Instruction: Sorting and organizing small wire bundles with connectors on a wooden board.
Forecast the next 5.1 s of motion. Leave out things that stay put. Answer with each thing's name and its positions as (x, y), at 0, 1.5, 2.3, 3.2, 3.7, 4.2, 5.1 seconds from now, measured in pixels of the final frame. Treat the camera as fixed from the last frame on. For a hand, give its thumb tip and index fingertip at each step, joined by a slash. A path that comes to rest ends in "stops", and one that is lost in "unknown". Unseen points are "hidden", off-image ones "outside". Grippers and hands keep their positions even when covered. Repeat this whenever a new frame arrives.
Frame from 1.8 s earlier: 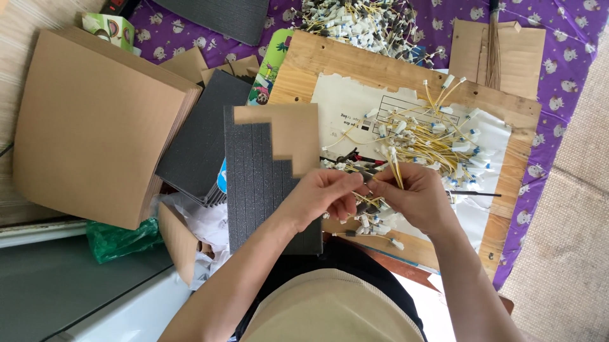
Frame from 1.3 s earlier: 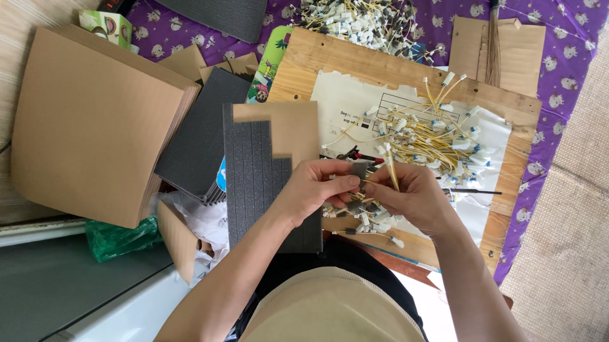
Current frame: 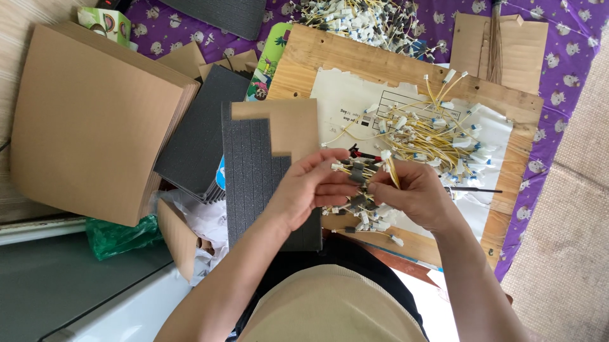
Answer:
small gray foam piece: (226, 111) (226, 111) (226, 111) (221, 109) (217, 107) (363, 167) (368, 165)
yellow wire with white connectors: (392, 170) (390, 168) (378, 149) (382, 152) stops
left hand: (335, 166)/(347, 155) (351, 177)/(352, 165) (353, 146)/(348, 164) (236, 125)/(225, 113) (238, 118)/(210, 111) (365, 173)/(358, 179) (371, 163)/(356, 177)
right hand: (372, 190)/(371, 187) (374, 170)/(355, 187) (372, 165)/(369, 160) (380, 171)/(373, 161) (380, 171)/(373, 163) (378, 170)/(375, 161) (378, 170)/(382, 154)

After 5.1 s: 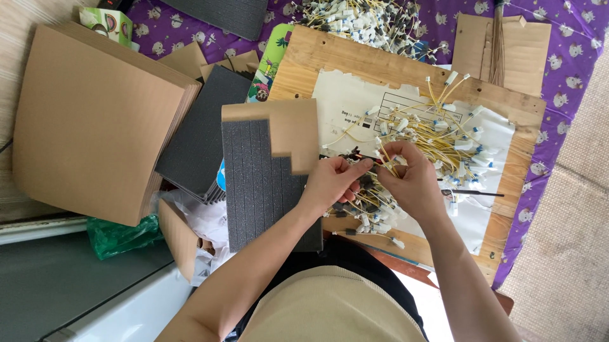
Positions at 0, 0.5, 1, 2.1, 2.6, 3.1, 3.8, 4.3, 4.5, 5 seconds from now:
small gray foam piece: (368, 166) (366, 169) (365, 166) (355, 177) (357, 186) (355, 169) hidden hidden hidden hidden
yellow wire with white connectors: (377, 164) (378, 165) (366, 171) (359, 178) (364, 186) (373, 173) hidden hidden hidden hidden
yellow wire with white connectors: (384, 153) (405, 162) (397, 162) (392, 163) (393, 159) hidden hidden hidden hidden hidden
left hand: (372, 164)/(357, 177) (375, 191)/(361, 199) (354, 165)/(364, 163) (333, 148)/(350, 144) (359, 199)/(370, 157) (351, 180)/(359, 170) (355, 146)/(355, 146) (280, 144)/(286, 125) (270, 145)/(275, 117) (283, 138)/(256, 129)
right hand: (378, 171)/(383, 155) (379, 170)/(383, 161) (374, 179)/(376, 170) (367, 190)/(369, 180) (368, 192)/(369, 184) (397, 158)/(376, 148) (375, 165)/(372, 152) (375, 163)/(376, 158) stops

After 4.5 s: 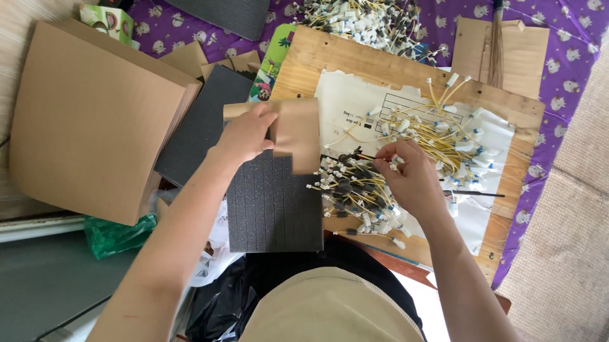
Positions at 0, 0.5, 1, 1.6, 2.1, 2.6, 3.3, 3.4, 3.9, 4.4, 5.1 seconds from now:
small gray foam piece: hidden (265, 125) (370, 169) (371, 165) (373, 178) (372, 168) hidden hidden hidden hidden hidden
yellow wire with white connectors: (374, 159) (375, 159) (376, 160) (379, 161) (381, 177) (373, 170) (379, 184) (378, 176) hidden hidden hidden
left hand: (271, 145)/(277, 116) (285, 137)/(258, 128) (368, 174)/(359, 174) (372, 163)/(359, 174) (371, 168)/(381, 165) (348, 149)/(363, 142) (371, 185)/(384, 171) (360, 180)/(367, 171) (359, 148)/(360, 145) (263, 137)/(265, 111) (313, 146)/(310, 142)
right hand: (377, 164)/(378, 159) (376, 167)/(381, 160) (381, 167)/(381, 159) (384, 166)/(383, 161) (385, 175)/(385, 174) (382, 178)/(383, 177) (386, 175)/(375, 183) (417, 154)/(401, 161) (370, 163)/(365, 146) (381, 165)/(384, 158) (380, 167)/(381, 159)

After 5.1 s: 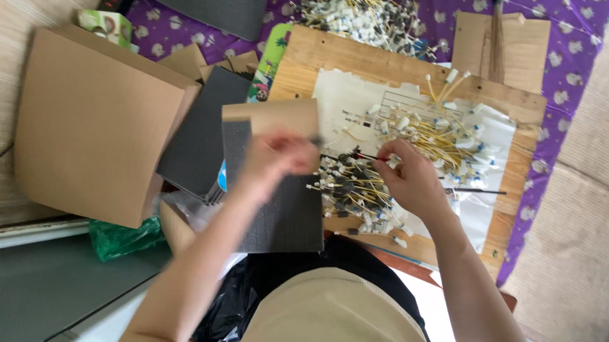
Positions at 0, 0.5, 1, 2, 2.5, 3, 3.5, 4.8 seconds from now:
small gray foam piece: (313, 143) (367, 165) (370, 167) (375, 160) (376, 173) hidden hidden hidden
yellow wire with white connectors: (373, 157) (377, 160) (379, 163) (374, 162) (373, 174) (386, 177) hidden hidden
yellow wire with white connectors: (342, 136) (342, 136) (342, 136) (342, 136) (342, 136) (342, 136) hidden (369, 157)
left hand: (311, 147)/(309, 142) (361, 172)/(358, 170) (374, 157)/(366, 169) (364, 161)/(368, 148) (380, 189)/(378, 138) (365, 182)/(377, 175) (243, 141)/(244, 116) (322, 156)/(315, 135)
right hand: (380, 166)/(381, 158) (380, 167)/(381, 159) (382, 169)/(380, 159) (389, 168)/(391, 169) (382, 175)/(381, 176) (372, 128)/(369, 120) (344, 140)/(346, 138) (379, 165)/(374, 157)

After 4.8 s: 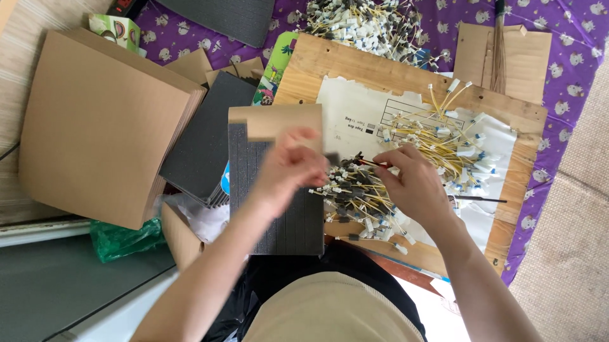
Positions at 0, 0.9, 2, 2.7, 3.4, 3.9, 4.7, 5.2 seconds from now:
small gray foam piece: (331, 159) (369, 170) (371, 171) (370, 181) hidden hidden hidden hidden
yellow wire with white connectors: (371, 162) (380, 165) (372, 173) (367, 183) (379, 188) hidden hidden hidden
left hand: (325, 161)/(318, 140) (379, 165)/(363, 172) (362, 174)/(364, 157) (367, 201)/(370, 154) (366, 191)/(368, 185) (380, 195)/(376, 177) (356, 148)/(351, 164) (355, 154)/(346, 168)
right hand: (381, 171)/(376, 163) (384, 175)/(379, 161) (389, 179)/(386, 178) (383, 188)/(379, 189) (416, 166)/(400, 156) (428, 173)/(427, 120) (374, 166)/(370, 150) (372, 169)/(375, 162)

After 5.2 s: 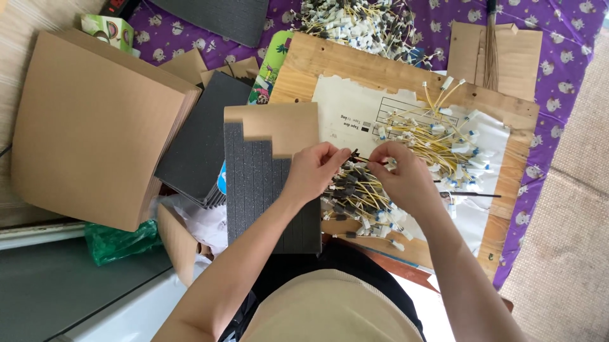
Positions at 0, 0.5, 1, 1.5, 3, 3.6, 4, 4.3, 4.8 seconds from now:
small gray foam piece: hidden hidden (230, 131) (358, 174) (374, 175) (365, 170) (369, 168) (372, 179) hidden
yellow wire with white connectors: (367, 161) (369, 161) (369, 161) (371, 163) (379, 172) (364, 170) (369, 168) (369, 180) (377, 179)
left hand: (350, 152)/(341, 166) (242, 148)/(245, 127) (240, 149)/(218, 134) (350, 180)/(347, 174) (374, 179)/(378, 162) (366, 176)/(366, 164) (358, 168)/(368, 144) (375, 195)/(375, 151) (362, 184)/(369, 176)
right hand: (367, 167)/(370, 159) (373, 167)/(374, 162) (375, 166)/(374, 161) (379, 172)/(376, 163) (384, 167)/(385, 168) (375, 175)/(377, 174) (381, 176)/(380, 176) (383, 181)/(380, 185) (476, 123)/(466, 120)

